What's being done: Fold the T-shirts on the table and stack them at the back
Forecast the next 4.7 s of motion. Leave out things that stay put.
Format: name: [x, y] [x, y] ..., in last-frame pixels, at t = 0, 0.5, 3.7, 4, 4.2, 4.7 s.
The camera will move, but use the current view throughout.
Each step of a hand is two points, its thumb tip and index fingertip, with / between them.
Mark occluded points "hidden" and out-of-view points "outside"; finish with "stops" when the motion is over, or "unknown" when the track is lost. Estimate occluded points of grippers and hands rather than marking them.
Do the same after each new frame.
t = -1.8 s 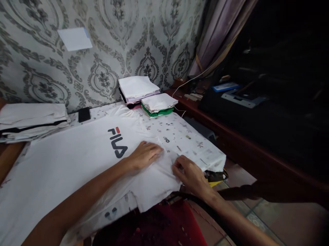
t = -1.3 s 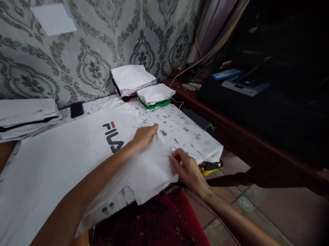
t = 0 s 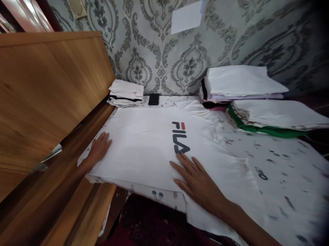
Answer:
white FILA T-shirt: [157, 150] [149, 148] [156, 150] [156, 154] [154, 155] [160, 155]
left hand: [112, 140]/[111, 134] [111, 151]/[113, 139] unknown
right hand: [176, 178]/[170, 163] [178, 168]/[173, 154] [215, 124]/[215, 118] [219, 125]/[219, 121] [222, 125]/[221, 121] [216, 126]/[214, 123]

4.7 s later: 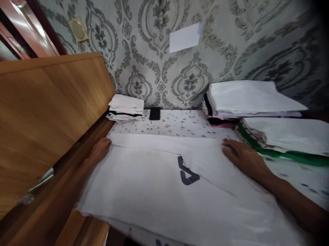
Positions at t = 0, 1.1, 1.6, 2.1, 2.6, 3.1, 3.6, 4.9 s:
white FILA T-shirt: [162, 181] [162, 180] [162, 181] [162, 180] [159, 185] [160, 191] [167, 185] [156, 166]
left hand: [109, 144]/[112, 145] [119, 137]/[119, 132] [114, 135]/[114, 134] [137, 149]/[139, 139] [150, 159]/[152, 146] [180, 169]/[181, 170] [144, 219]/[161, 215] [115, 155]/[117, 156]
right hand: [225, 149]/[222, 145] [210, 152]/[208, 142] [209, 152]/[208, 142] [195, 152]/[190, 144] [228, 177]/[220, 166] [244, 202]/[232, 192] outside [294, 168]/[277, 170]

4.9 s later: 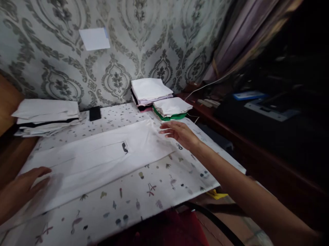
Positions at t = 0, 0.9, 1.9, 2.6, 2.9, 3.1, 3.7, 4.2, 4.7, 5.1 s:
white FILA T-shirt: [100, 159] [111, 150] [113, 147] [113, 147] [111, 149] [107, 150] [114, 153] [108, 155] [110, 152] [107, 153]
left hand: [47, 176]/[53, 177] [139, 130]/[138, 131] [143, 123]/[140, 124] [143, 127]/[141, 126] [143, 127]/[141, 126] [142, 126]/[142, 126] [100, 157]/[97, 161] [35, 190]/[30, 193] [27, 187]/[23, 190] [14, 201]/[14, 199]
right hand: [164, 120]/[162, 125] [174, 143]/[175, 147] [174, 143]/[171, 142] [178, 145]/[174, 135] [166, 136]/[160, 135] [148, 133]/[144, 134] [140, 130]/[137, 128] [137, 133]/[136, 132] [138, 130]/[136, 129] [138, 128]/[138, 122]

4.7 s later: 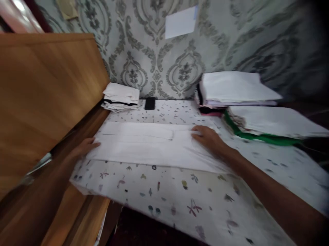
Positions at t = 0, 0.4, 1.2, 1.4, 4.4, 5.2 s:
white FILA T-shirt: [157, 145] [154, 144] [153, 145] [153, 145] [152, 146] [149, 146]
left hand: [102, 143]/[99, 143] [95, 147]/[94, 146] [106, 130]/[105, 132] [107, 131]/[103, 134] [122, 128]/[122, 127] [186, 172]/[182, 173]
right hand: [194, 134]/[191, 132] [195, 132]/[197, 125] [195, 138]/[196, 132] [196, 138]/[197, 131] [250, 173]/[248, 178] [250, 178]/[253, 181]

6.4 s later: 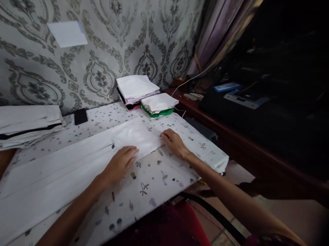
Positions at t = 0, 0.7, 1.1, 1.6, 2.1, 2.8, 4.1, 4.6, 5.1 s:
white FILA T-shirt: [87, 164] [94, 154] [93, 155] [88, 157] [91, 158] [90, 156] [85, 162] [95, 161] [95, 161]
left hand: [136, 157]/[140, 151] [135, 125]/[133, 125] [129, 122]/[128, 121] [127, 120]/[126, 123] [118, 137]/[116, 136] [126, 136]/[128, 132] [111, 140]/[110, 133] [100, 161]/[97, 149] [6, 202]/[4, 193]
right hand: [162, 135]/[159, 138] [166, 145]/[162, 142] [163, 143]/[162, 142] [162, 139]/[159, 136] [133, 135]/[130, 130] [142, 121]/[139, 120] [130, 123]/[127, 118] [122, 136]/[119, 130] [98, 156]/[94, 152]

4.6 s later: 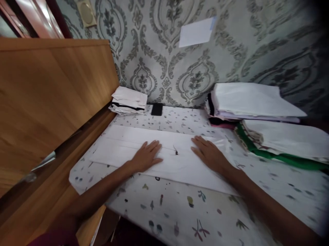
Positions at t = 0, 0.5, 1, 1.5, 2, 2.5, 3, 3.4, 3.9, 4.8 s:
white FILA T-shirt: [157, 155] [157, 155] [156, 151] [153, 157] [154, 153] [161, 153] [166, 155] [167, 155] [168, 157] [169, 159]
left hand: [163, 159]/[163, 145] [106, 141]/[107, 136] [106, 142]/[99, 146] [100, 149]/[99, 150] [122, 153]/[125, 151] [154, 172]/[159, 173] [163, 176]/[168, 176] [173, 183]/[176, 179] [148, 127]/[148, 127] [147, 127]/[145, 128]
right hand: [193, 149]/[190, 140] [165, 154]/[161, 147] [120, 136]/[117, 133] [115, 129]/[113, 127] [134, 120]/[133, 116] [162, 128]/[161, 128] [170, 131]/[167, 125] [172, 131]/[168, 127] [172, 128]/[172, 125] [170, 132]/[171, 120]

